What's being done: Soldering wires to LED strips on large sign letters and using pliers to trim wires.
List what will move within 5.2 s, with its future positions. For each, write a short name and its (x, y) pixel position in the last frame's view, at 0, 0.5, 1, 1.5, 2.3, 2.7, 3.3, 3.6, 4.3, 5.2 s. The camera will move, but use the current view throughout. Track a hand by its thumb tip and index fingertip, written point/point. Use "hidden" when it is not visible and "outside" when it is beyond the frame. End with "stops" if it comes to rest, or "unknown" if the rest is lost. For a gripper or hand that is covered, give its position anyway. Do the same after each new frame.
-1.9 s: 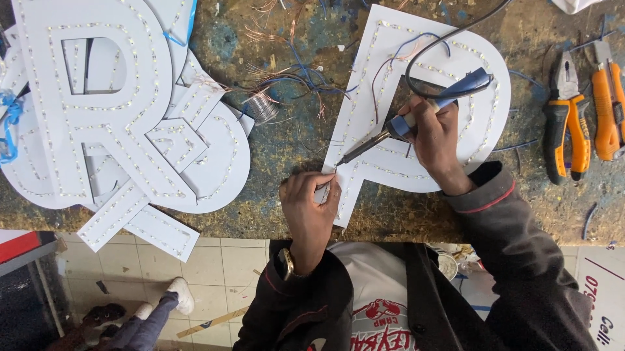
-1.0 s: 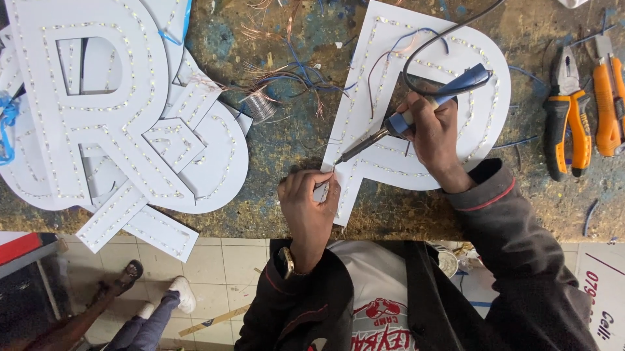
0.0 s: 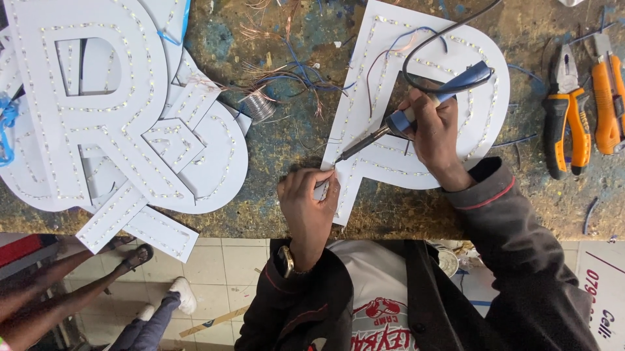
blue soldering iron: (406, 117) (405, 117) (408, 116) (409, 116) (404, 117) (403, 116) (476, 117) (473, 128) (468, 153) (490, 156)
short dark wire with copper tip: (327, 181) (328, 180) (329, 178) (329, 178) (327, 178) (326, 177) (318, 172) (319, 175) hidden hidden
left hand: (334, 175)/(333, 176) (334, 177)/(334, 176) (333, 177)/(332, 177) (332, 177)/(331, 177) (329, 179)/(328, 179) (327, 178)/(328, 178) (325, 177)/(320, 172) (319, 177)/(321, 178) (294, 179)/(298, 165) (571, 19)/(527, 50)
right hand: (413, 94)/(400, 112) (412, 94)/(401, 112) (416, 93)/(403, 110) (416, 93)/(403, 112) (408, 95)/(398, 113) (411, 94)/(399, 113) (495, 83)/(474, 110) outside/(592, 75) (463, 109)/(447, 143) (504, 122)/(478, 138)

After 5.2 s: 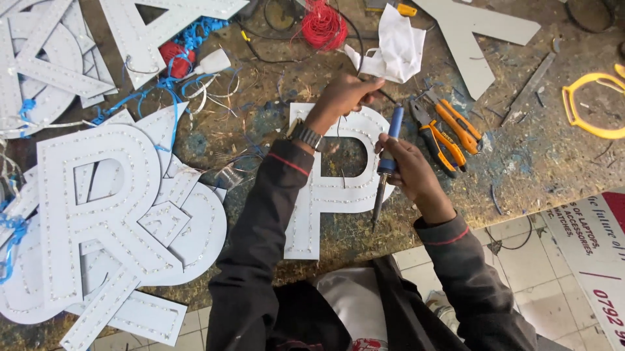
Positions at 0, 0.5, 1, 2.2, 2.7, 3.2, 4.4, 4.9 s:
blue soldering iron: (388, 161) (349, 176) (354, 156) (328, 143) (326, 154) stops
left hand: (384, 80)/(378, 100) (283, 159)/(296, 168) (361, 50)/(359, 51) (275, 204)/(277, 203) (290, 219)/(288, 213) (290, 214)/(288, 215) stops
right hand: (384, 138)/(377, 153) (340, 151)/(348, 177) (346, 136)/(347, 158) (320, 134)/(324, 143) (320, 143)/(323, 150) stops

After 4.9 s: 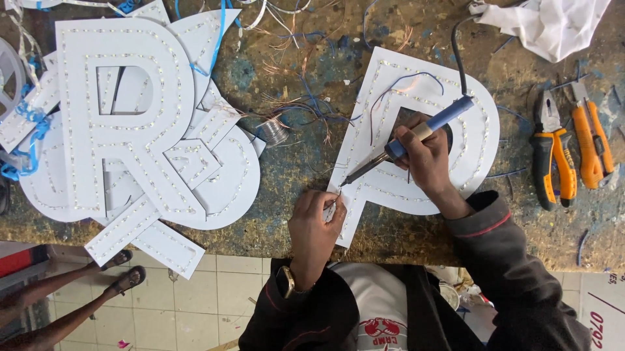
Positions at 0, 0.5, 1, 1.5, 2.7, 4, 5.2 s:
blue soldering iron: (401, 144) (400, 144) (400, 144) (401, 143) (446, 123) (439, 120) (452, 118)
left hand: (337, 199)/(335, 200) (337, 197)/(334, 202) (337, 197)/(335, 199) (338, 197)/(335, 197) (310, 160)/(309, 156) (270, 62)/(276, 50) (269, 65)/(269, 63)
right hand: (399, 128)/(399, 139) (397, 127)/(397, 140) (397, 126)/(396, 138) (400, 126)/(399, 138) (456, 105)/(449, 113) (452, 103)/(445, 111) (467, 98)/(456, 108)

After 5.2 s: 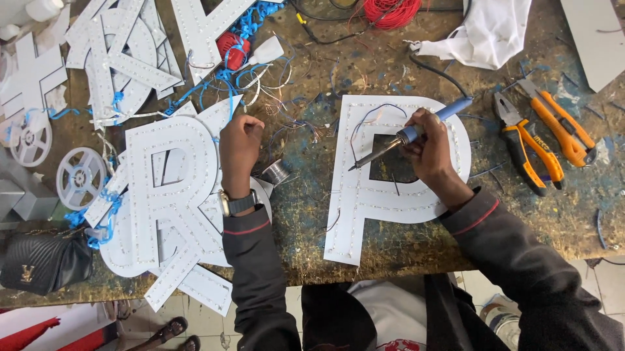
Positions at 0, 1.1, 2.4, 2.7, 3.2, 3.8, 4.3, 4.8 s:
blue soldering iron: (410, 134) (404, 141) (402, 142) (402, 143) (400, 145) (394, 148) (387, 154) (384, 156)
short blue wire piece: (264, 127) (276, 157) (282, 162) (251, 148) (265, 190) (281, 233) stops
left hand: (262, 127)/(263, 125) (269, 143)/(280, 144) (273, 177)/(284, 158) (242, 157)/(254, 148) (318, 222)/(326, 215) (332, 215)/(333, 210) stops
right hand: (415, 116)/(411, 125) (406, 124)/(404, 133) (405, 124)/(403, 133) (404, 125)/(402, 134) (403, 127)/(401, 135) (393, 133)/(394, 141) (382, 140)/(385, 151) (380, 141)/(382, 152)

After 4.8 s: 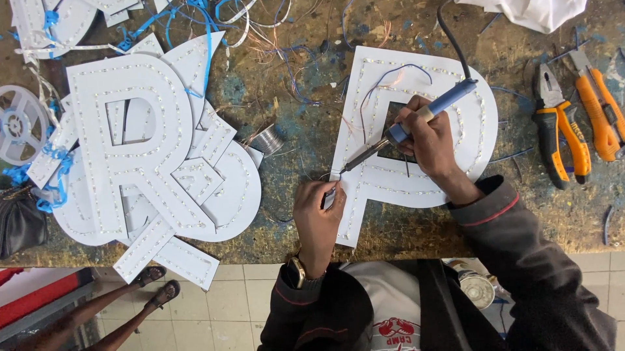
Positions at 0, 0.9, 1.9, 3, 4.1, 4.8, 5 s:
blue soldering iron: (403, 130) (404, 127) (402, 128) (395, 140) stops
short dark wire with copper tip: (334, 190) (332, 189) (332, 189) (329, 203) stops
left hand: (337, 190)/(338, 186) (336, 189)/(336, 185) (333, 189)/(332, 185) (329, 205)/(328, 201) stops
right hand: (401, 111)/(401, 125) (403, 108)/(403, 121) (403, 106)/(399, 123) (394, 120)/(395, 132) (387, 125)/(386, 136) stops

